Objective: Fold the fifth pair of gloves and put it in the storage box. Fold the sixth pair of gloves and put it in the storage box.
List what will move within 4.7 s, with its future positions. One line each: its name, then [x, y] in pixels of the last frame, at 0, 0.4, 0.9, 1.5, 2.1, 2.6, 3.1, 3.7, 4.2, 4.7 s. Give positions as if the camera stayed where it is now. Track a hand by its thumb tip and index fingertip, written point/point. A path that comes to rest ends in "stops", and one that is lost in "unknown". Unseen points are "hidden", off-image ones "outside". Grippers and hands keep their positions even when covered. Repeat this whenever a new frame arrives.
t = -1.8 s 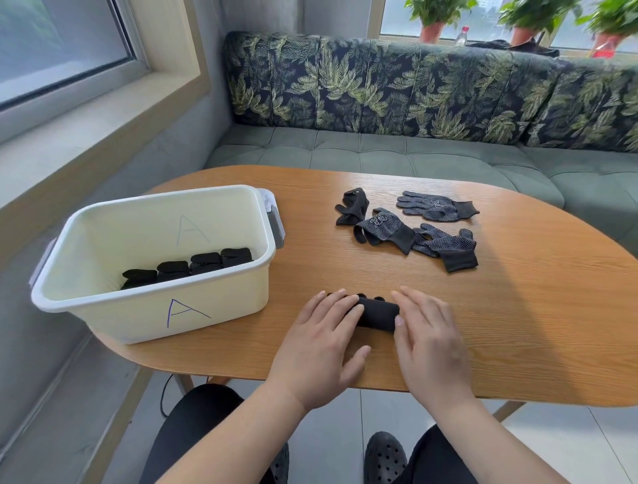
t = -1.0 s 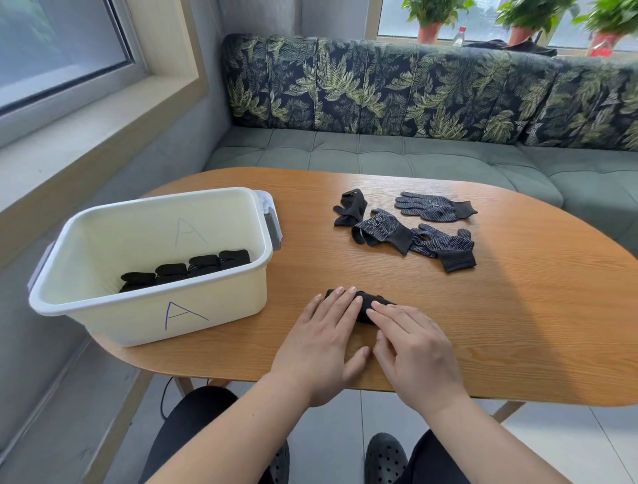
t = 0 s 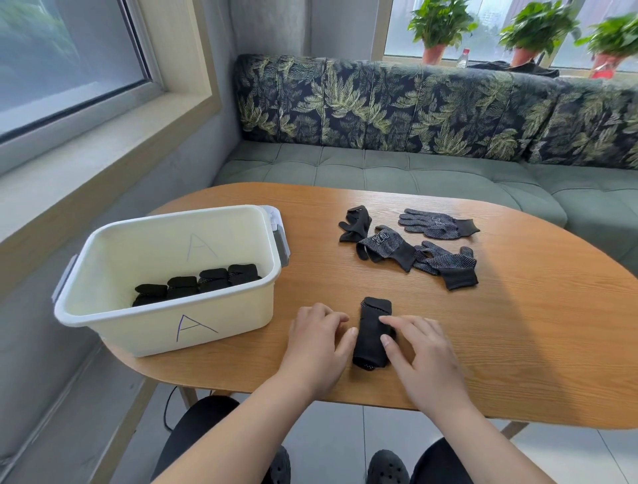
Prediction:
rolled pair of black gloves: [373, 332] [374, 326] [371, 303] [288, 239] [194, 252] [172, 276] [137, 296] [137, 305] [139, 300] [148, 297]
left hand: [355, 324]/[349, 314] [375, 326]/[361, 318] [369, 304]/[351, 293] [284, 226]/[270, 230] [122, 225]/[131, 228] [93, 240]/[120, 234] [90, 240]/[112, 232] [96, 237]/[112, 232] [94, 237]/[113, 234] [135, 226]/[154, 218]
right hand: [388, 338]/[382, 319] [385, 339]/[381, 316] [400, 297]/[387, 296] [298, 230]/[308, 222] [200, 239]/[208, 233] [174, 269]/[178, 258] [140, 299]/[146, 285] [152, 308]/[152, 304] [164, 293]/[151, 291] [202, 253]/[196, 246]

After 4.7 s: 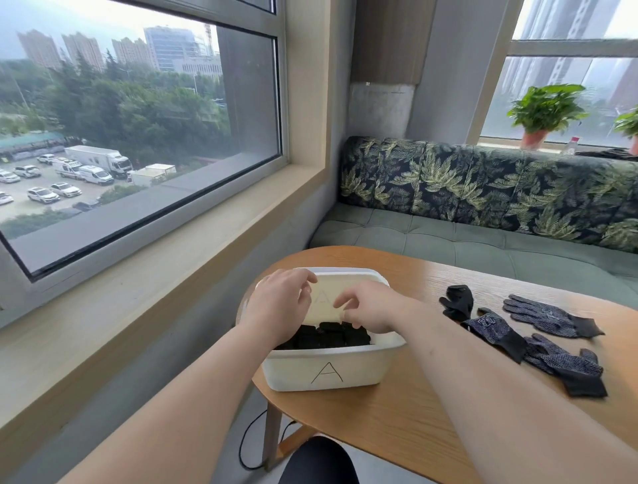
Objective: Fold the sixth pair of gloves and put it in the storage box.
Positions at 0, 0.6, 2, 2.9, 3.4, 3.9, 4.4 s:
black dotted work glove: [495, 333] [495, 333] [489, 341] [467, 364] stops
black dotted work glove: [550, 318] [550, 318] [550, 318] [550, 318] [550, 318] [547, 321] [561, 356]
black dotted work glove: [568, 365] [568, 365] [568, 365] [523, 347] [494, 332] [505, 333] [505, 333]
left hand: [304, 284]/[314, 279] [440, 320]/[445, 307] [456, 381]/[449, 356] [477, 397]/[477, 373] [477, 396]/[475, 377] stops
right hand: [343, 312]/[335, 305] [454, 333]/[442, 330] [492, 375]/[489, 365] [505, 367]/[516, 354] [514, 348]/[513, 331] [528, 335]/[538, 328] [526, 370]/[532, 363]

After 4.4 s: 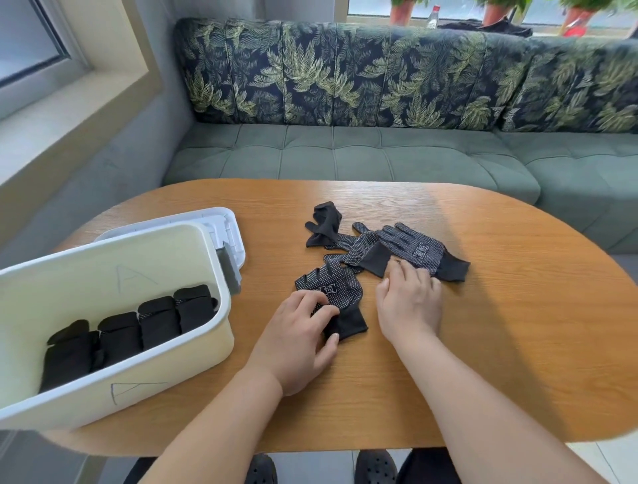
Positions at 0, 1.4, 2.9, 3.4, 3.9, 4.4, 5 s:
black dotted work glove: [334, 294] [300, 308] [298, 312] [299, 319] [310, 359] [308, 322] [297, 334]
black dotted work glove: [424, 251] [381, 305] [368, 318] [373, 316] [377, 325] stops
left hand: [335, 333]/[334, 311] [308, 344]/[301, 323] [313, 348]/[304, 328] [315, 352]/[310, 348] [290, 282]/[292, 285] [288, 348]/[302, 346] [321, 329]/[309, 291]
right hand: [388, 284]/[395, 272] [367, 328]/[368, 326] [352, 334]/[349, 320] [361, 352]/[356, 336] [367, 348]/[362, 351] stops

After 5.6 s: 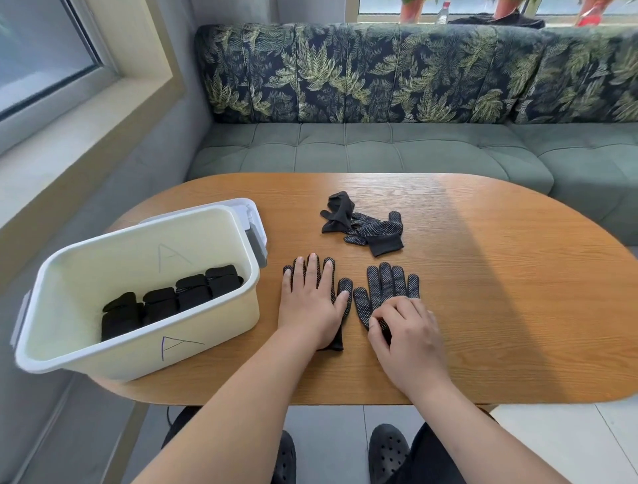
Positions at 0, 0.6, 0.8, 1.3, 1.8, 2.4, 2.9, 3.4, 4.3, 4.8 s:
black dotted work glove: [317, 300] [316, 307] [314, 308] [314, 308] [314, 308] [314, 308] [314, 308] [315, 313] [413, 339] [429, 328]
black dotted work glove: [387, 297] [387, 297] [387, 297] [387, 297] [387, 297] [391, 301] [392, 301] [344, 311] stops
left hand: [344, 287]/[326, 258] [344, 296]/[324, 264] [338, 295]/[324, 266] [337, 339]/[336, 300] [334, 344]/[333, 326] [331, 344]/[329, 330] [322, 340]/[321, 329] [337, 353]/[326, 344] [415, 331]/[410, 328] [345, 368]/[344, 321]
right hand: [377, 319]/[377, 320] [369, 323]/[369, 313] [361, 328]/[360, 308] [358, 340]/[362, 299] [396, 333]/[412, 323] [401, 323]/[411, 332] [401, 323]/[412, 327] [393, 333]/[406, 316] [396, 331]/[391, 322] [444, 303]/[433, 314]

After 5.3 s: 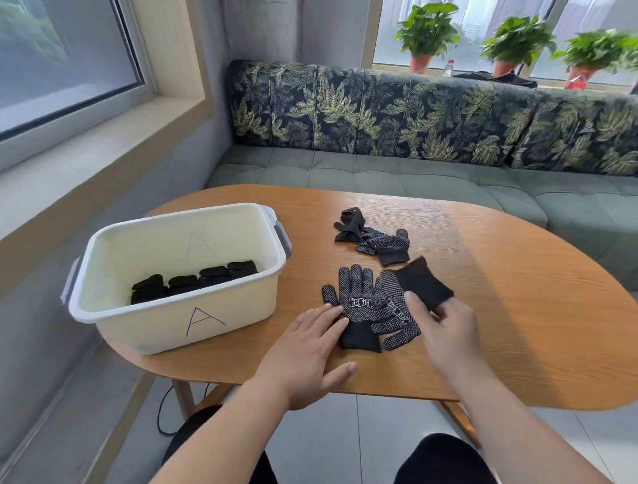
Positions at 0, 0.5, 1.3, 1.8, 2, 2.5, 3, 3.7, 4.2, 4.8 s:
black dotted work glove: [406, 299] [380, 239] [354, 296] [352, 299] [353, 300] [355, 303] [355, 297] [355, 296] [357, 311] [357, 311]
left hand: [354, 360]/[346, 314] [349, 360]/[342, 323] [346, 363]/[342, 337] [344, 363]/[343, 345] [345, 362]/[344, 346] [344, 362]/[338, 356] [341, 364]/[337, 353] [340, 362]/[338, 351] [344, 356]/[339, 322] [349, 344]/[336, 300]
right hand: [407, 292]/[411, 308] [377, 245]/[378, 235] [381, 315]/[377, 317] [374, 325]/[364, 316] [375, 334]/[365, 327] [368, 341]/[363, 339] [352, 317]/[347, 309] [331, 286]/[349, 261] [334, 300]/[349, 271] [373, 333]/[380, 303]

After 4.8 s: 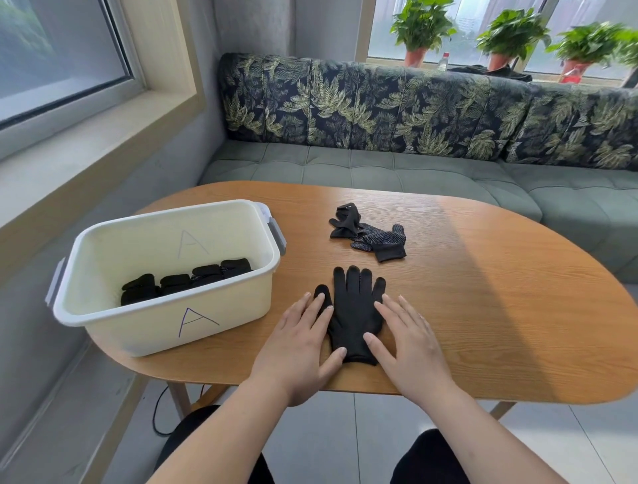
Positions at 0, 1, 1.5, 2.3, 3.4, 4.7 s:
left hand: [346, 343]/[332, 298] [343, 353]/[336, 333] [331, 340]/[332, 333] [329, 337]/[335, 330] [329, 336]/[333, 317] [345, 352]/[343, 317]
right hand: [369, 331]/[377, 300] [369, 345]/[369, 339] [370, 348]/[370, 334] [374, 342]/[372, 336] [374, 339]/[372, 320] [375, 340]/[370, 324]

